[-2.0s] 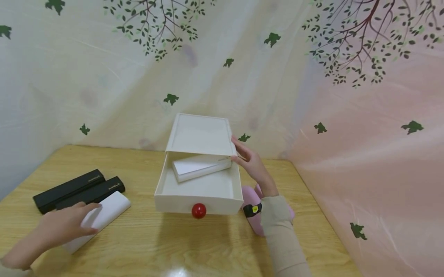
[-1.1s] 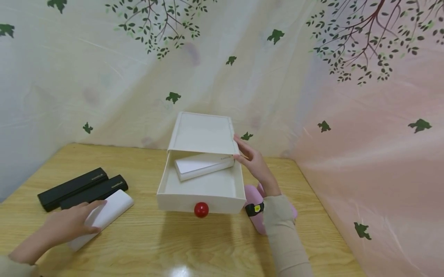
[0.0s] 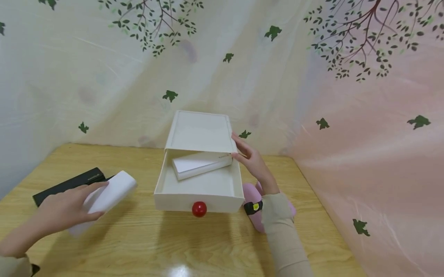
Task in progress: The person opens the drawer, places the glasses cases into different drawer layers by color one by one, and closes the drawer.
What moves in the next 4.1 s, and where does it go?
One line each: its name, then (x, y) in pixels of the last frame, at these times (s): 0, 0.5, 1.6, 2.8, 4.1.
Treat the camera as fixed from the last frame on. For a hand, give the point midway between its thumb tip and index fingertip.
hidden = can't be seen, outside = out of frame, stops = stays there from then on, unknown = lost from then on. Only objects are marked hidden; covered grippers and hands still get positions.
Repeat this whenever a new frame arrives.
white glasses case: (103, 202) (105, 179) (152, 161) (203, 170) (202, 182)
left hand: (106, 200) (109, 177) (156, 164) (206, 173) (205, 184)

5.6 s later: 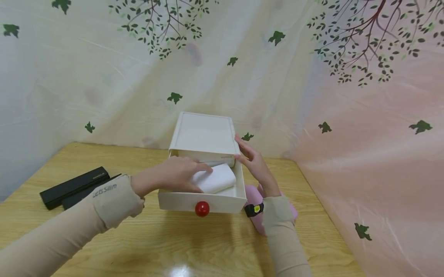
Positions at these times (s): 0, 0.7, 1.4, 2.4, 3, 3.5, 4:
left hand: (208, 184) (206, 176) (208, 204) (205, 224) (206, 217) (208, 211) (208, 203)

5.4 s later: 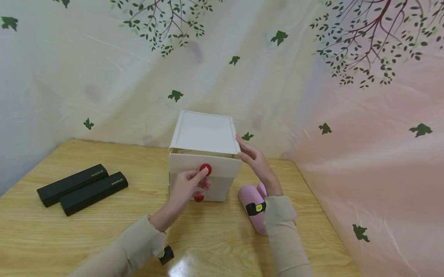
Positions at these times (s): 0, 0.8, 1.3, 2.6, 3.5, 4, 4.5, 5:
white drawer with red knob: (214, 183) (214, 183) (214, 183) (214, 183) (203, 179) (203, 180) (202, 185) (201, 189)
left hand: (209, 174) (210, 169) (210, 169) (206, 186) (206, 183) (206, 185) (205, 193) (206, 201)

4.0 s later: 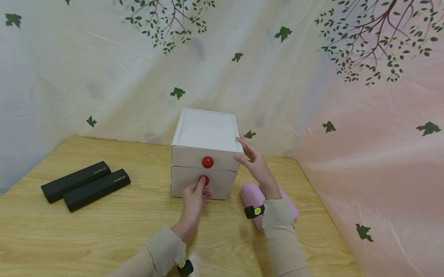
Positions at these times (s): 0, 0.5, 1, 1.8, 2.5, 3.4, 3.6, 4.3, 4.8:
white drawer with red knob: (204, 178) (203, 183) (203, 187) (202, 195) (202, 200) stops
left hand: (207, 182) (207, 191) (207, 199) (207, 215) (207, 228) (207, 239) (202, 237) (173, 234) (157, 232)

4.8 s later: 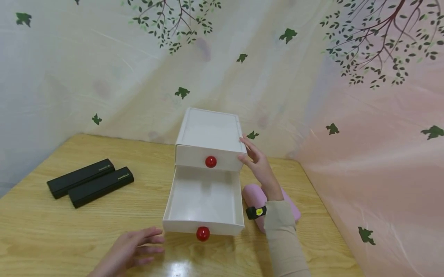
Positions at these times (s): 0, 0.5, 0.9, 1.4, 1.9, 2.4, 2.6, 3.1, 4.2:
black glasses case: (101, 186) (101, 186) (101, 186) (102, 187) (102, 186) (103, 187) (102, 187) (102, 187) (112, 183)
left hand: (160, 229) (145, 206) (135, 193) (126, 178) (117, 180) (115, 184) (115, 184) (114, 185) (123, 178)

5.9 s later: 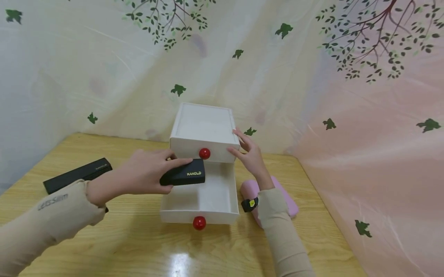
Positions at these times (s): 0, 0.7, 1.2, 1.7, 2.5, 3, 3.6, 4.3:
black glasses case: (172, 174) (202, 178) (205, 182) (201, 186) (199, 185) (200, 179) stops
left hand: (183, 175) (213, 182) (216, 184) (211, 188) (210, 186) (210, 177) (210, 175) (201, 180)

